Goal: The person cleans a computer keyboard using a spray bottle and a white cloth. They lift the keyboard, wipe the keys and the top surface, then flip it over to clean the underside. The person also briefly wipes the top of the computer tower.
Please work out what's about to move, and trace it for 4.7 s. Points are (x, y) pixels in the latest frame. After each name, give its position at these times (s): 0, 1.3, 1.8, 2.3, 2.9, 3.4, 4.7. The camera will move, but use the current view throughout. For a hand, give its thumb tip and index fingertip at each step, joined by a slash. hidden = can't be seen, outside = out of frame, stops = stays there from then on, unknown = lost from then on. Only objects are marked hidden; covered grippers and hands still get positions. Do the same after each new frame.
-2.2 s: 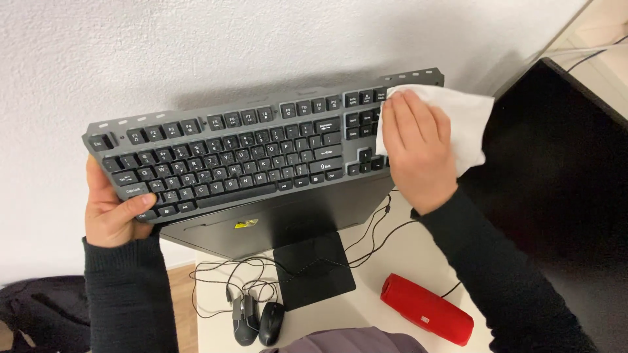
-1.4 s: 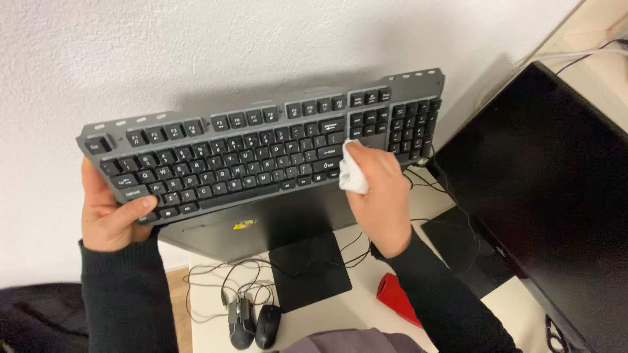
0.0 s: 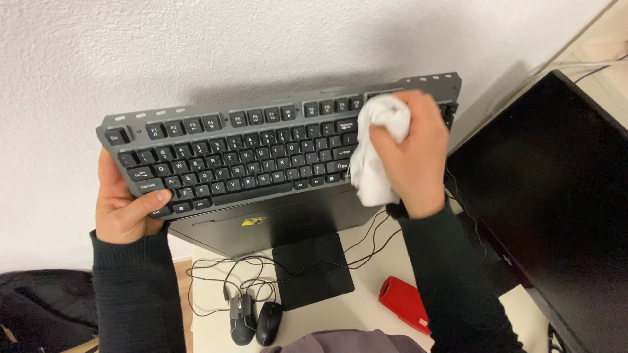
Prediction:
gray and black keyboard: (283, 149) (282, 149) (279, 148) (282, 149) (287, 146) (295, 145) (297, 148)
white cloth: (376, 149) (452, 121) (443, 127) (415, 122) (382, 125) (220, 150) (193, 160)
left hand: (170, 193)/(119, 129) (169, 196)/(117, 133) (166, 195)/(115, 132) (168, 195)/(118, 131) (171, 190)/(126, 127) (181, 188)/(120, 129) (183, 191)/(140, 132)
right hand: (380, 126)/(387, 109) (462, 115)/(453, 111) (444, 118)/(424, 112) (406, 113)/(396, 101) (369, 106)/(348, 112) (166, 144)/(157, 145) (163, 165)/(146, 145)

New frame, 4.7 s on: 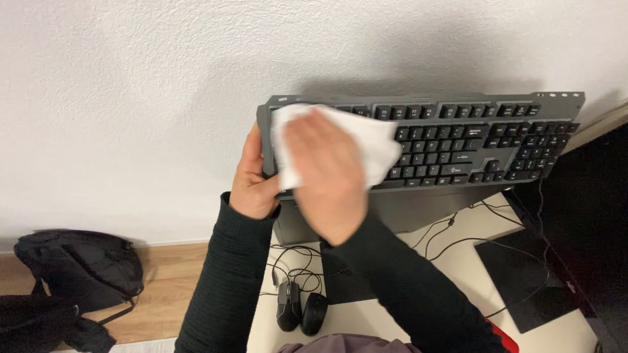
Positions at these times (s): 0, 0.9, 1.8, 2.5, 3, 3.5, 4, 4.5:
gray and black keyboard: (418, 146) (405, 143) (405, 144) (416, 145) (409, 142) stops
white cloth: (338, 145) (438, 154) (468, 161) (327, 156) (324, 159) (324, 197) (447, 167) (327, 201)
left hand: (298, 174)/(266, 113) (285, 172)/(248, 114) (287, 169)/(250, 110) (260, 143)/(257, 117) (260, 144)/(258, 118) (265, 144)/(257, 116) (279, 147)/(258, 115) (279, 148)/(257, 117)
right hand: (311, 146)/(297, 125) (412, 158)/(409, 125) (444, 165)/(448, 137) (286, 154)/(272, 133) (293, 157)/(274, 137) (291, 206)/(275, 192) (418, 167)/(411, 146) (310, 210)/(284, 185)

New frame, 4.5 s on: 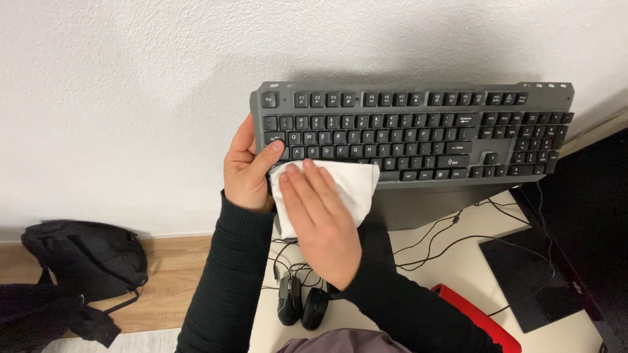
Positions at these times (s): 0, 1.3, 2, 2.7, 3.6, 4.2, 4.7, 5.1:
gray and black keyboard: (409, 136) (406, 134) (402, 135) (384, 144) (369, 144) (366, 148) (367, 148) (362, 147)
white cloth: (325, 193) (459, 174) (498, 180) (531, 191) (561, 127) (603, 145) (574, 142) (541, 200)
left hand: (278, 140)/(257, 110) (273, 141)/(250, 109) (272, 142)/(250, 110) (269, 158)/(247, 118) (264, 163)/(241, 123) (256, 164)/(232, 123) stops
right hand: (308, 203)/(281, 177) (431, 176)/(427, 149) (472, 178)/(461, 156) (511, 194)/(506, 166) (565, 143)/(570, 105) (561, 151)/(544, 123) (580, 159)/(578, 119) (545, 209)/(551, 176)

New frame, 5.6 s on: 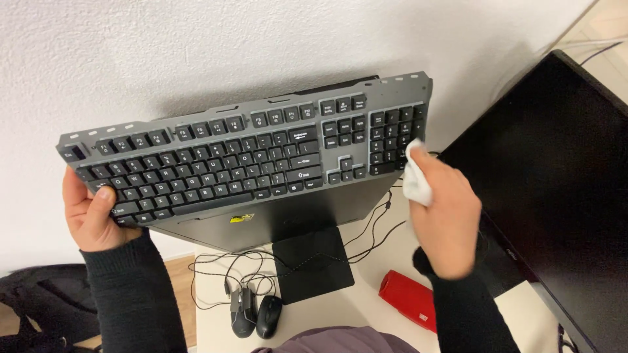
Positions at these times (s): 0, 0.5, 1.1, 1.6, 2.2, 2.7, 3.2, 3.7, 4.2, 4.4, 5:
gray and black keyboard: (253, 152) (258, 149) (254, 150) (252, 147) (249, 145) (250, 142) (253, 142) (252, 139) (253, 142) stops
white cloth: (415, 176) (389, 186) (380, 149) (379, 181) (374, 179) (373, 167) (381, 186) (366, 148) (354, 177) (370, 190) (351, 191)
left hand: (111, 190)/(81, 153) (112, 187)/(80, 149) (110, 183)/(79, 144) (112, 179)/(84, 141) (109, 184)/(78, 147) (113, 184)/(82, 146) (113, 182)/(82, 146) (114, 180)/(87, 143) stops
right hand: (416, 185)/(411, 152) (390, 173)/(389, 152) (386, 134)/(387, 120) (380, 178)/(384, 177) (376, 168)/(381, 167) (374, 162)/(372, 155) (374, 163)/(381, 164) (375, 141)/(375, 140) (339, 168)/(344, 159) (352, 164)/(355, 155) (342, 160)/(351, 156)

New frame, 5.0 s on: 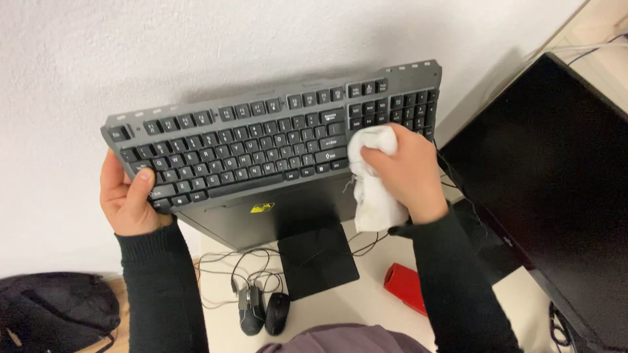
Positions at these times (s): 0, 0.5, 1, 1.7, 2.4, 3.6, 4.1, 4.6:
white cloth: (373, 178) (355, 180) (358, 199) (339, 198) (329, 195) (343, 194) (373, 180) (354, 181)
right hand: (365, 150)/(371, 147) (354, 165)/(357, 140) (360, 197)/(357, 169) (329, 191)/(344, 173) (309, 205)/(348, 164) (352, 153)/(355, 153) (373, 133)/(375, 129) (374, 167)/(360, 141)

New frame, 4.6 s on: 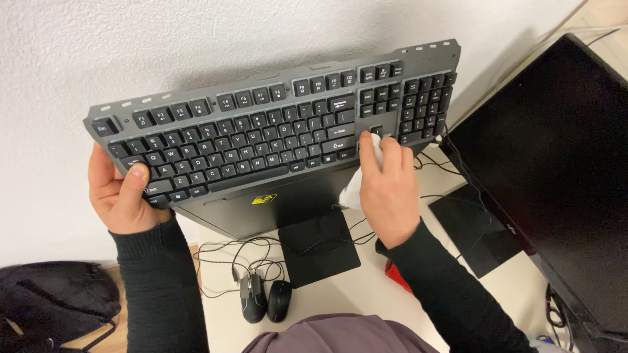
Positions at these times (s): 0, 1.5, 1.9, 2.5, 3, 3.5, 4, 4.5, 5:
gray and black keyboard: (282, 126) (281, 125) (288, 124) (293, 123) stops
white cloth: (359, 178) (378, 154) (351, 161) (345, 197) (372, 181) (369, 179) (374, 181) (357, 186) (251, 206)
left hand: (145, 168)/(109, 129) (147, 167)/(113, 129) (150, 165)/(114, 132) (153, 159)/(111, 133) (155, 158)/(118, 133) (158, 157)/(119, 130) (159, 159)/(122, 132) stops
right hand: (381, 164)/(366, 136) (330, 129)/(332, 125) (343, 119)/(343, 117) (340, 155)/(329, 148) (370, 121)/(363, 119) (370, 122)/(362, 120) (377, 118)/(364, 120) (365, 120)/(354, 123) (232, 149)/(222, 150)

